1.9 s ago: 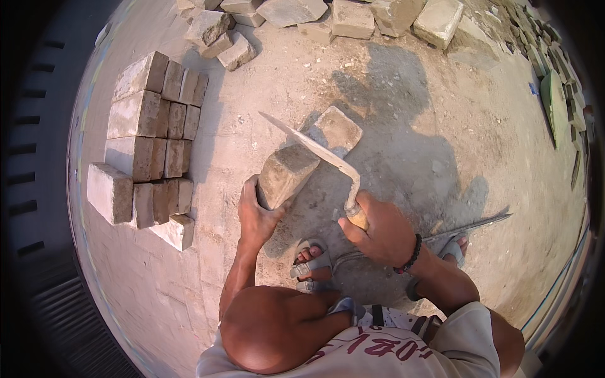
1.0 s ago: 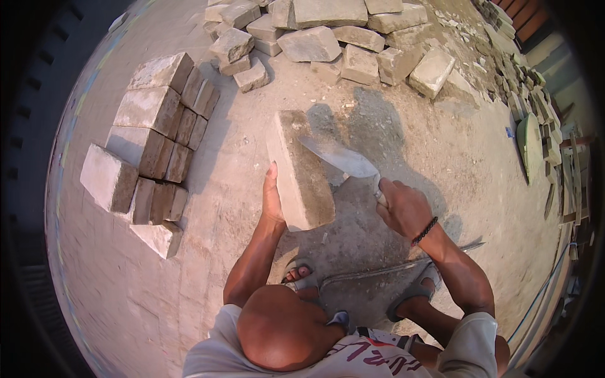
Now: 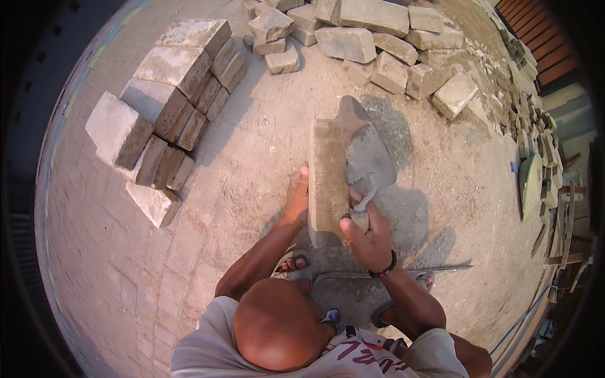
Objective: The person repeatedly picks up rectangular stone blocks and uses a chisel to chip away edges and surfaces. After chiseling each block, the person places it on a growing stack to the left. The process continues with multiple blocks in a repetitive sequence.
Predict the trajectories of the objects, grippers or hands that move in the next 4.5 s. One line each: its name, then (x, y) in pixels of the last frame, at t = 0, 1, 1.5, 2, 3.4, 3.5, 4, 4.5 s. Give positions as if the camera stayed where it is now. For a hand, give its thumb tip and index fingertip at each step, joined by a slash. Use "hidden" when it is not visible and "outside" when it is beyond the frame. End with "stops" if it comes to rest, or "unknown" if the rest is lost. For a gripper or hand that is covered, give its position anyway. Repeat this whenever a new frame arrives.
metal trowel with wooden handle: (367, 156) (336, 184) (324, 204) (355, 163) (458, 248) (444, 260) (456, 254) (406, 158)
rectangular stone block: (328, 181) (298, 194) (300, 196) (252, 228) (170, 208) stops
rectangular stone block: (345, 44) (345, 44) (345, 44) (345, 44) (336, 41) (326, 41) (308, 68) (348, 150)
left hand: (301, 160)/(323, 156) (273, 177)/(300, 170) (277, 186)/(301, 180) (229, 221)/(255, 211) (357, 57)/(367, 46) (353, 53)/(357, 44) (309, 68)/(299, 42) (337, 167)/(310, 138)
right hand: (343, 220)/(350, 191) (353, 228)/(358, 215) (351, 232)/(358, 221) (361, 198)/(367, 188) (457, 284)/(463, 279) (446, 295)/(452, 290) (454, 291)/(460, 287) (416, 218)/(421, 206)

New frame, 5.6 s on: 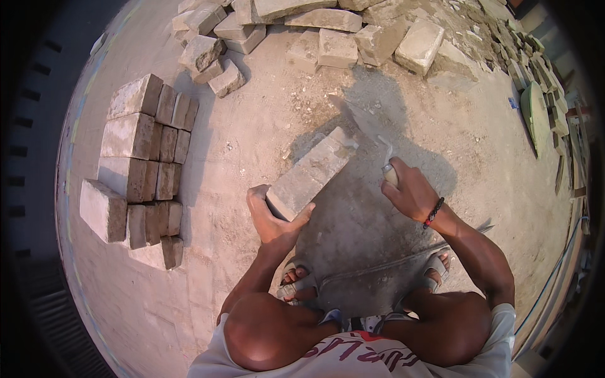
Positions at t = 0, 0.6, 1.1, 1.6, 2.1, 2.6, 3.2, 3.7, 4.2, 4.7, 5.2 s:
metal trowel with wooden handle: (367, 125) (355, 121) (342, 149) (364, 132) (340, 149) (335, 157) (337, 148) (341, 162) (383, 132) (350, 147) (331, 133)
rectangular stone block: (310, 175) (311, 177) (308, 181) (298, 182) (297, 183) (303, 172) (304, 168) (309, 166) (303, 151) (295, 156) (287, 169)
left hand: (311, 206)/(271, 188) (312, 211)/(273, 192) (314, 213)/(279, 194) (289, 216)/(258, 195) (276, 218)/(255, 195) (295, 202)/(266, 173) (300, 207)/(268, 174) (307, 192)/(272, 155) (307, 178)/(273, 135) (286, 183)/(253, 158) (266, 203)/(233, 173)
right hand: (385, 183)/(391, 172) (368, 188)/(377, 175) (367, 206)/(375, 193) (381, 182)/(388, 171) (357, 217)/(360, 201) (354, 212)/(359, 200) (354, 207)/(359, 193) (357, 213)/(363, 201) (388, 192)/(392, 186) (370, 198)/(378, 185) (354, 194)/(364, 183)

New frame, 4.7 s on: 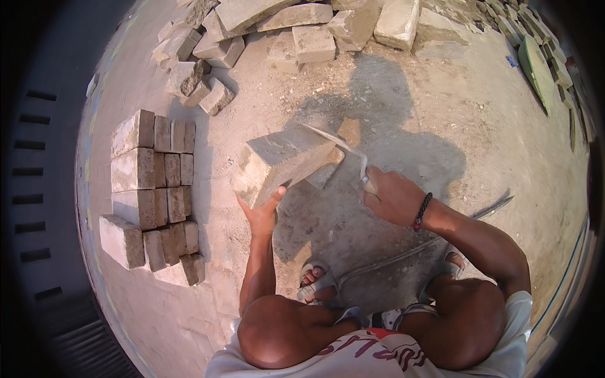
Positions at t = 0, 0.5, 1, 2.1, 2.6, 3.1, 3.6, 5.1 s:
metal trowel with wooden handle: (338, 143) (314, 133) (299, 156) (304, 146) (333, 167) (332, 193) (341, 176) (416, 168)
rectangular stone block: (284, 163) (274, 178) (272, 183) (280, 192) (286, 200) (292, 224) (221, 288) (163, 283)
left hand: (283, 190)/(249, 170) (264, 214)/(233, 189) (277, 214)/(238, 190) (240, 222)/(250, 214) (253, 220)/(264, 211) (279, 234)/(275, 216) (253, 288)/(224, 272) (251, 104)/(220, 78)
right hand: (368, 192)/(375, 176) (348, 191)/(357, 177) (340, 200)/(351, 186) (336, 211)/(341, 191) (359, 216)/(361, 201) (373, 222)/(378, 205) (382, 211)/(386, 199) (446, 213)/(453, 197)

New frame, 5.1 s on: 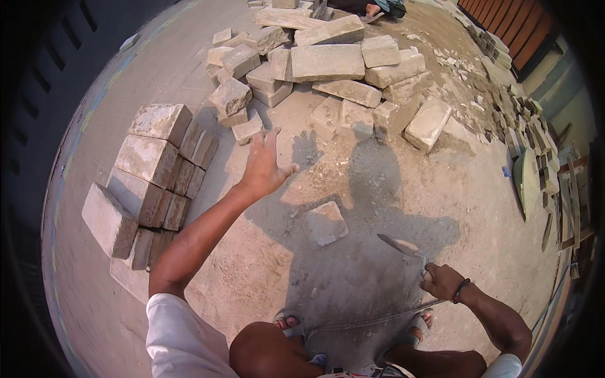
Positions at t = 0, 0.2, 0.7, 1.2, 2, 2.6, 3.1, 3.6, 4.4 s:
metal trowel with wooden handle: (405, 249) (424, 275) (435, 282) (426, 274) (333, 217) (256, 222) (282, 197) (294, 209) (269, 225)
long rectangular stone block: (327, 62) (334, 62) (334, 75) (272, 219) (275, 229) (243, 232) (243, 236) (242, 233) (237, 239)
left hand: (290, 152)/(274, 114) (298, 90)/(301, 51) (315, 104)/(294, 74) (267, 212)/(261, 195) (266, 243)/(256, 209) (247, 254)/(220, 229) (248, 258)/(223, 234) stops
right hand: (422, 289)/(428, 277) (430, 311)/(438, 303) (438, 320)/(446, 313) (433, 314)/(441, 303) (339, 283)/(344, 268) (283, 271)/(291, 257) (293, 251)/(302, 239) (302, 253)/(311, 245) (288, 285)/(296, 269)

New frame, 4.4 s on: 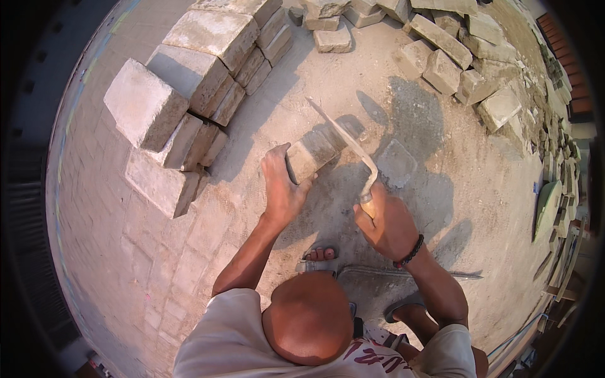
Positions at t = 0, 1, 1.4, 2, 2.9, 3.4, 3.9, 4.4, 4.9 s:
metal trowel with wooden handle: (352, 144) (343, 150) (351, 162) (345, 160) (421, 147) (428, 164) (418, 187) (415, 189) (464, 167)
long rectangular stone block: (320, 148) (319, 155) (315, 160) (306, 172) (362, 139) (419, 163) (422, 157) (399, 154) (413, 155)
left hand: (312, 176)/(289, 143) (307, 182)/(286, 143) (317, 174)/(298, 144) (322, 185)/(303, 150) (348, 144)/(352, 122) (409, 204)/(421, 128) (410, 192)/(418, 143) (401, 143)/(369, 112) (396, 167)/(393, 127)
right hand: (356, 216)/(366, 200) (353, 194)/(361, 185) (353, 200)/(360, 193) (353, 198)/(356, 191) (413, 205)/(415, 199) (412, 201)/(421, 189) (394, 219)/(400, 211) (393, 226)/(400, 220) (434, 214)/(440, 209)

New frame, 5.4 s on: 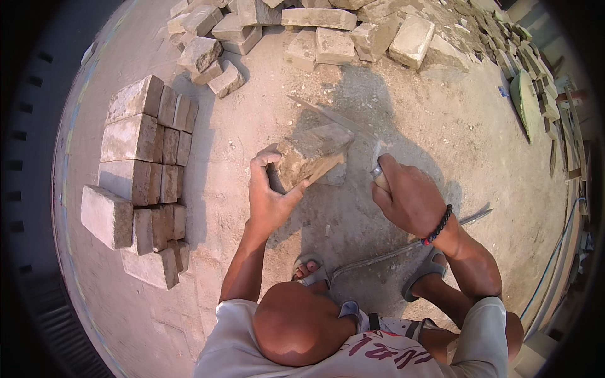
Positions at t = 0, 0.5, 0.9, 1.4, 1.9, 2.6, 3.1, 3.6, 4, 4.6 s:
metal trowel with wooden handle: (340, 121) (349, 158) (377, 150) (369, 139) (351, 161) (365, 131) (341, 175) (369, 152) (364, 136) (357, 158)
long rectangular stone block: (310, 156) (312, 171) (318, 171) (315, 174) (314, 174) (292, 183) (283, 191) (298, 175) (320, 150) (303, 165)
left hand: (307, 187)/(278, 161) (316, 198)/(290, 176) (310, 204)/(283, 184) (314, 203)/(285, 186) (316, 202)/(285, 183) (278, 217)/(251, 193) (269, 217)/(243, 195) (282, 207)/(250, 178) (320, 170)/(311, 128) (277, 169)/(271, 143)
right hand: (375, 197)/(387, 182) (377, 203)/(385, 191) (387, 192)/(394, 180) (381, 198)/(391, 187) (371, 235)/(380, 217) (369, 204)/(375, 189) (358, 216)/(365, 205) (374, 201)/(376, 193) (373, 206)/(379, 194) (379, 217)/(389, 203)

